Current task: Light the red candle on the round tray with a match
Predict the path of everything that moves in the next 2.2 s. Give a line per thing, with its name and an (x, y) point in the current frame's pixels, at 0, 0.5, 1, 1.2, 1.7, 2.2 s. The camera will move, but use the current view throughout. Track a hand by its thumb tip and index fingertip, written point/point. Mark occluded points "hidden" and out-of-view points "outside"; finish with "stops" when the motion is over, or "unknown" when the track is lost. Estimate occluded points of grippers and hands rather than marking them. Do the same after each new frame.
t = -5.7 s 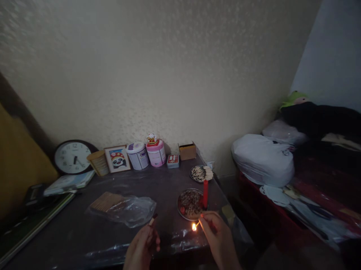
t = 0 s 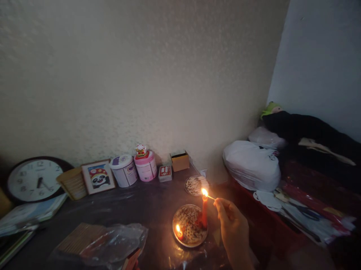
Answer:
wooden match: (210, 197) (212, 197) (222, 221) (249, 223) (226, 243) (219, 258)
right hand: (219, 201)/(216, 203) (220, 201)/(218, 203) (232, 220)/(236, 234) (256, 221)/(253, 244) (234, 240)/(240, 255) (231, 251)/(235, 263)

